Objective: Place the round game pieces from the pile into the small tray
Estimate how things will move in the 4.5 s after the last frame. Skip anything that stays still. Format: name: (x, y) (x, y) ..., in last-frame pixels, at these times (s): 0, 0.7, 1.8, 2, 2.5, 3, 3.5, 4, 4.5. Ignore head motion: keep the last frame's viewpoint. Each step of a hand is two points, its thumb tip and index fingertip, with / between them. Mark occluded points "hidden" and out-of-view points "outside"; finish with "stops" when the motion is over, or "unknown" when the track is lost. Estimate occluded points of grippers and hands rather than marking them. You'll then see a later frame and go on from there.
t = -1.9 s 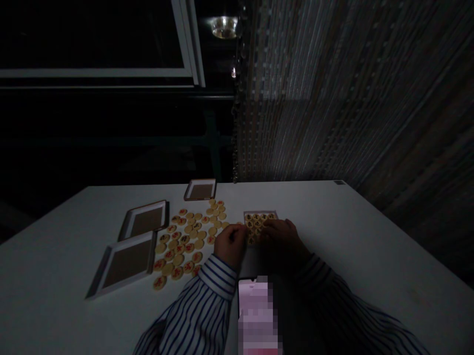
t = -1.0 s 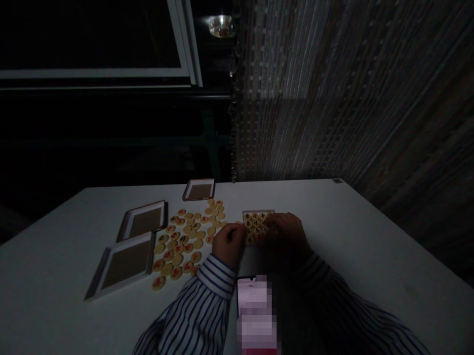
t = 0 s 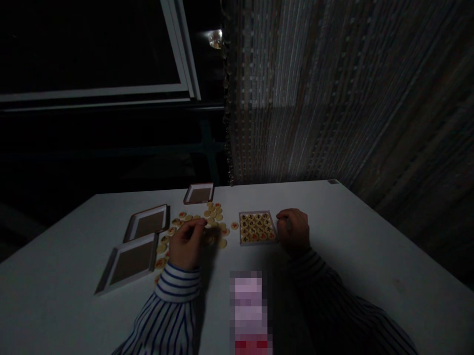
round wooden game piece with red character: (193, 268) (193, 268) (193, 268) (193, 268) (194, 271) (186, 266) (187, 264) (190, 244) (213, 214)
left hand: (203, 221)/(204, 223) (182, 257)/(183, 251) (196, 275)/(195, 263) (196, 275)/(195, 263) (197, 275)/(196, 263) (193, 270)/(192, 258) (193, 267)/(192, 258) (197, 247)/(193, 239) (220, 217)/(215, 211)
right hand: (282, 218)/(278, 220) (257, 220)/(253, 219) (216, 253)/(212, 251) (218, 252)/(213, 250) (218, 252)/(212, 251) (217, 253)/(212, 251) (217, 252)/(212, 250) (229, 231)/(222, 229) (236, 224)/(229, 218)

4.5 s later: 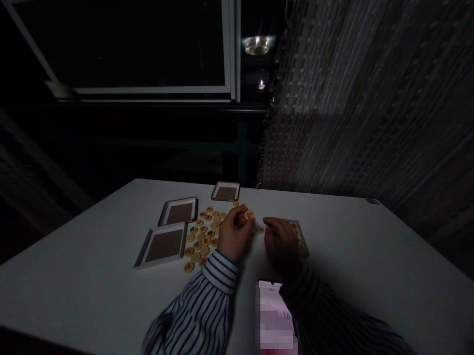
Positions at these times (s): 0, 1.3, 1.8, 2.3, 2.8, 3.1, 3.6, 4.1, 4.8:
round wooden game piece with red character: (249, 215) (267, 236) stops
left hand: (253, 219)/(248, 212) (271, 242)/(266, 233) (272, 242)/(268, 234) (273, 242)/(269, 232) (272, 238)/(267, 231) (271, 238)/(270, 231) (268, 236)/(266, 231) (270, 237)/(265, 231) (267, 235)/(266, 230)
right hand: (269, 230)/(263, 222) (278, 233)/(273, 232) (273, 235)/(268, 235) (273, 233)/(269, 235) (273, 234)/(269, 235) (274, 233)/(270, 233) stops

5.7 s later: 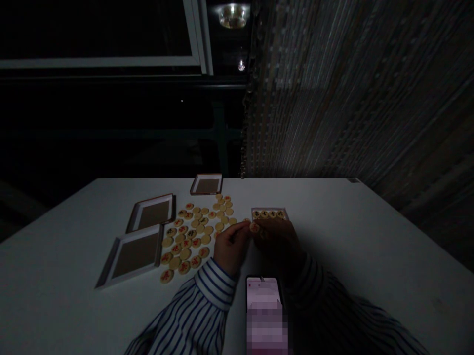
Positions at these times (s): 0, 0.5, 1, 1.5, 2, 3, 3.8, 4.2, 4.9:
left hand: (249, 228)/(250, 224) (244, 228)/(247, 225) (244, 229)/(247, 225) (245, 230)/(248, 226) (245, 230)/(248, 226) (246, 231)/(248, 226) (245, 230)/(247, 226) (238, 225)/(239, 222) (180, 222)/(178, 217)
right hand: (254, 226)/(254, 229) (261, 232)/(262, 233) (262, 234)/(263, 235) (261, 234)/(263, 236) (262, 234)/(263, 236) (262, 235)/(263, 236) (261, 234)/(263, 233) (263, 231)/(262, 228) (267, 227)/(262, 224)

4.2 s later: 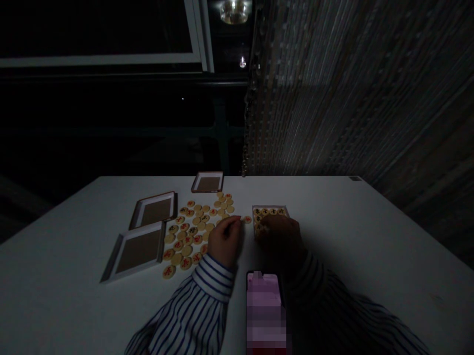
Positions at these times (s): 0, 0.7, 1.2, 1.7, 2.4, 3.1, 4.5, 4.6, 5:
round wooden game piece with red character: (197, 258) (197, 258) (197, 258) (198, 259) (198, 258) (199, 251) (243, 214) (246, 217) (249, 225)
left hand: (239, 222)/(240, 219) (181, 219)/(179, 214) (186, 257)/(182, 246) (198, 263)/(195, 250) (198, 261)/(197, 250) (200, 257)/(200, 241) (244, 217)/(244, 207) (246, 220)/(246, 210) (250, 228)/(250, 218)
right hand: (263, 228)/(262, 225) (267, 224)/(262, 221) (258, 235)/(252, 230) (253, 246)/(246, 245) (253, 247)/(245, 244) (257, 237)/(251, 234) (268, 223)/(261, 216) (268, 222)/(261, 216) (264, 222)/(257, 222)

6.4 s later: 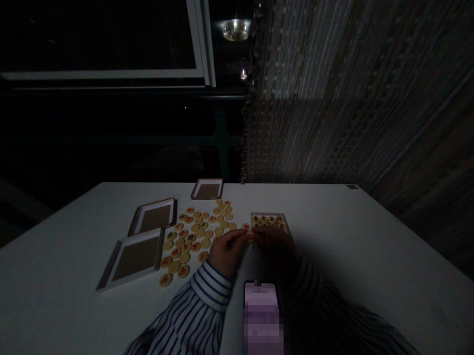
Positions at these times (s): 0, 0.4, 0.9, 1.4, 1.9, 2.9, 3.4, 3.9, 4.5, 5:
round wooden game piece with red character: (250, 237) (249, 237) (248, 234) (248, 235) (248, 236) (248, 237) (251, 238) (251, 239) (249, 235) (251, 225)

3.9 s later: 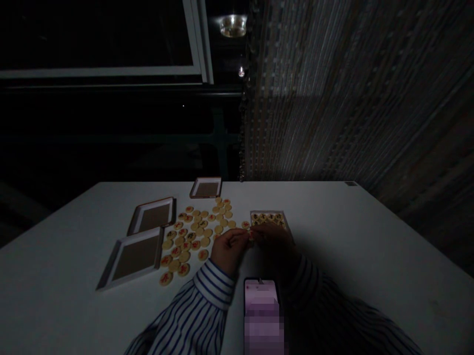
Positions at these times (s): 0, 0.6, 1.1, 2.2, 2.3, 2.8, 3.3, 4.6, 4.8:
round wooden game piece with red character: (250, 237) (249, 233) (251, 223) hidden hidden hidden hidden hidden hidden
right hand: (253, 233)/(248, 231) (250, 236)/(247, 228) (253, 227)/(250, 219) (260, 230)/(260, 226) (260, 229)/(261, 228) (260, 228)/(263, 229) (259, 229)/(263, 231) (268, 210)/(266, 209) (273, 206)/(269, 205)

